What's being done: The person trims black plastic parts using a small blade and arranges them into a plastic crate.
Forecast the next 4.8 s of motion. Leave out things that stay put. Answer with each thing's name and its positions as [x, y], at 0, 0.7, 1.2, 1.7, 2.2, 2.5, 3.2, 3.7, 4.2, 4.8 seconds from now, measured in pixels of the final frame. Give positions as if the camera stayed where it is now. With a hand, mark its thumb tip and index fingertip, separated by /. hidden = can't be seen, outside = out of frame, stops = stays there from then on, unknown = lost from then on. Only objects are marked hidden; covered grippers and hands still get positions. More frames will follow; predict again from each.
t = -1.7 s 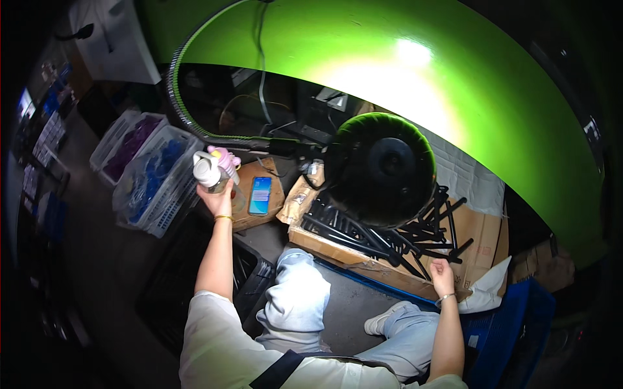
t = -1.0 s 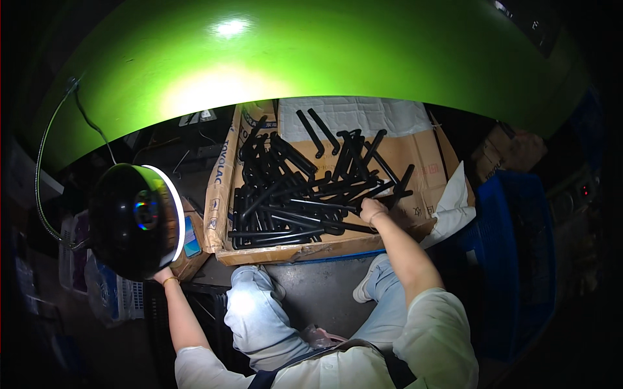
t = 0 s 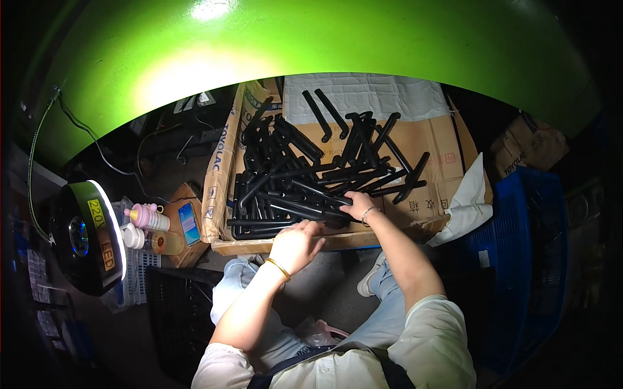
small trimming blade: hidden [347, 217] [351, 214] [339, 224] [318, 239] [318, 242] [319, 241] [342, 227] [328, 231] [307, 259]
black bent plastic part: [324, 194] [285, 195] [335, 201] [309, 196] [316, 193] [320, 195] [320, 196] [323, 198] [297, 205] [304, 212]
left hand: [321, 242]/[317, 230] [287, 209]/[298, 198] [332, 239]/[327, 211] [306, 224]/[313, 211] [308, 239]/[310, 215] [310, 240]/[311, 217] [314, 242]/[308, 215] [308, 231]/[323, 235] [284, 214]/[312, 215] [294, 218]/[310, 237]
right hand: [339, 206]/[343, 197] [335, 222]/[332, 223] [332, 220]/[332, 224] [337, 228]/[331, 214] [322, 246]/[320, 250] [324, 249]/[319, 249] [323, 247]/[320, 254] [329, 228]/[330, 225] [333, 234]/[325, 236] [311, 261]/[313, 259]

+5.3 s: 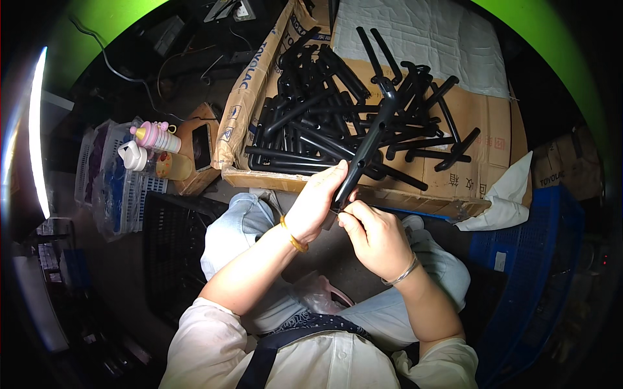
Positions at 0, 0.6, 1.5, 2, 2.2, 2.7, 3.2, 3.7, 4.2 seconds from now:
small trimming blade: [340, 212] [339, 217] [340, 215] [341, 218] [342, 219] [358, 216] [341, 303] [304, 309] [282, 281]
black bent plastic part: [365, 151] [377, 158] [377, 155] [381, 161] [384, 162] [340, 155] [321, 229] [306, 236] [276, 209]
left hand: [343, 161]/[352, 184] [350, 170]/[368, 178] [350, 169]/[362, 183] [355, 173]/[365, 186] [354, 173]/[369, 185] [317, 176]/[344, 176] [302, 255]/[329, 263] [291, 261]/[311, 266] [265, 234]/[283, 234]
right hand: [344, 215]/[347, 214] [348, 220]/[352, 220] [346, 219]/[346, 219] [350, 222]/[353, 221] [349, 221]/[356, 223] [335, 219]/[345, 217] [345, 311]/[344, 310] [308, 316]/[314, 312] [283, 288]/[289, 288]

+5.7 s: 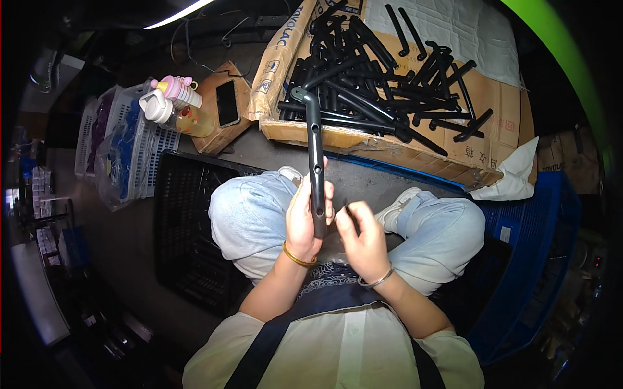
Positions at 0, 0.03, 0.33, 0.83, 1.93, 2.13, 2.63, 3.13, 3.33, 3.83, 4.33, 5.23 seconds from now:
small trimming blade: [352, 218] [356, 212] [371, 183] [363, 193] [341, 213] [339, 213] [415, 165] [353, 200] [346, 210] [346, 214] [364, 199] [328, 219]
black bent plastic part: [315, 159] [317, 158] [347, 160] [338, 165] [345, 168] [344, 169] [350, 202] [320, 234] [331, 220] [339, 213] [327, 215] [322, 211]
left hand: [306, 176]/[325, 163] [306, 177]/[325, 164] [341, 195]/[350, 186] [324, 191]/[336, 179] [332, 207]/[335, 188] [331, 208]/[333, 189] [331, 227]/[348, 220] [332, 209]/[341, 207] [335, 211]/[343, 214] [336, 212]/[342, 216] [328, 217]/[334, 221] [316, 220]/[320, 219]
right hand: [335, 216]/[340, 213] [341, 209]/[346, 204] [345, 183]/[347, 173] [359, 200]/[356, 200] [345, 219]/[344, 225] [341, 218]/[343, 224] [401, 154]/[403, 149] [359, 205]/[354, 205] [351, 216]/[351, 213] [352, 219]/[352, 218] [368, 206]/[364, 205] [333, 226]/[332, 229]

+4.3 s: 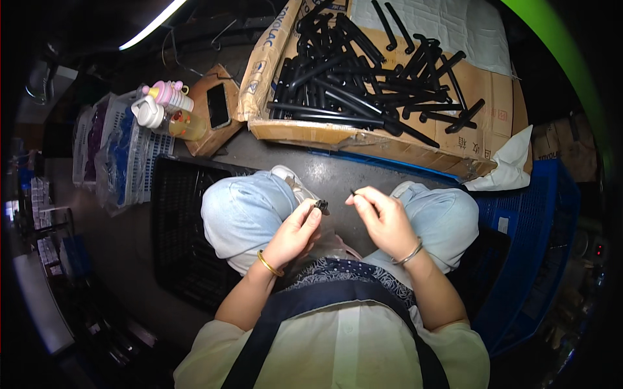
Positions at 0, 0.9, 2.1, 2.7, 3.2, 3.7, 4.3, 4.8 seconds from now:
small trimming blade: [352, 194] [316, 214] [328, 201] [335, 256] hidden hidden hidden hidden
black bent plastic part: [317, 211] [310, 206] [301, 208] [309, 219] [394, 199] [335, 173] [206, 265] [207, 273]
left hand: [319, 213]/[325, 217] [304, 215]/[310, 214] [293, 215]/[309, 207] [256, 175]/[295, 188] [328, 180]/[360, 174] [335, 192]/[353, 194] [216, 266]/[209, 273] [218, 212]/[209, 208]
right hand: [357, 200]/[354, 200] [320, 221]/[321, 223] [308, 206]/[311, 202] [319, 261]/[335, 253] [375, 246]/[383, 250] [386, 245]/[386, 230] [378, 215]/[376, 212] [367, 216]/[366, 215]

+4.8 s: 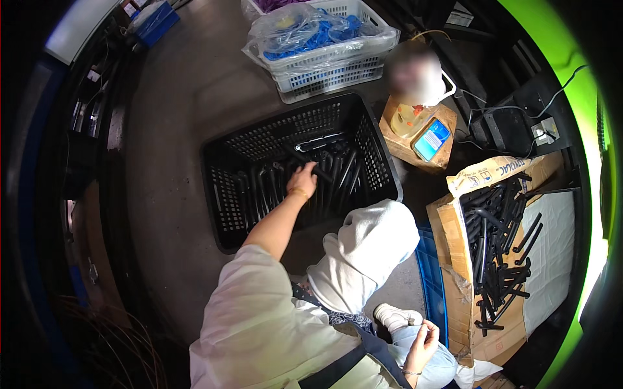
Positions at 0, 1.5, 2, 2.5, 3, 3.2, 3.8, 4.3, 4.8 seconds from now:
small trimming blade: hidden [428, 341] [451, 349] [473, 314] [489, 279] [479, 288] [431, 321] [431, 322] [428, 316]
black bent plastic part: [478, 258] [478, 258] [478, 258] [478, 258] [487, 252] [472, 258] [458, 297] [457, 298] [453, 292]
left hand: [315, 176]/[312, 163] outside outside outside [462, 277]/[461, 276] [470, 270]/[470, 263] [450, 298]/[449, 299] [450, 300]/[449, 297] [443, 295]/[444, 296]
right hand: [424, 326]/[422, 324] [427, 336]/[427, 330] [452, 340]/[452, 336] [477, 278]/[476, 279] [481, 273]/[478, 282] [453, 298]/[455, 304] [431, 326]/[429, 323] [430, 328]/[429, 326] [424, 324]/[422, 325]

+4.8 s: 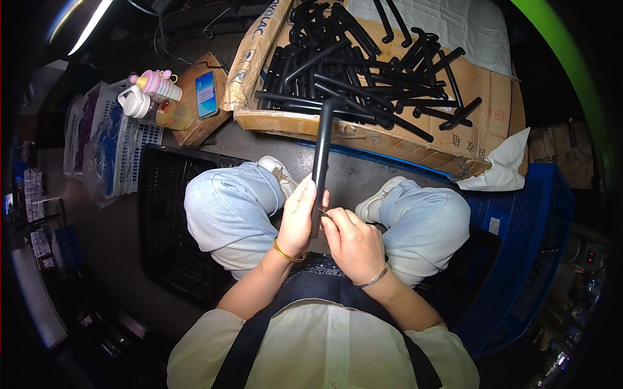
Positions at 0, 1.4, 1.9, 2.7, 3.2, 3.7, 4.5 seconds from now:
small trimming blade: [322, 211] [319, 233] [319, 235] [316, 235] [324, 235] [379, 179] [347, 207]
black bent plastic part: [320, 163] [330, 183] [335, 188] [335, 189] [335, 191] [330, 188] [320, 205]
left hand: [309, 180]/[327, 173] [317, 186]/[338, 181] [323, 189]/[344, 189] unknown
right hand: [324, 222]/[330, 222] [324, 236]/[329, 233] [328, 238]/[330, 237] [322, 238]/[327, 236] [323, 244]/[327, 242] [362, 170]/[372, 154] [352, 210]/[342, 204]

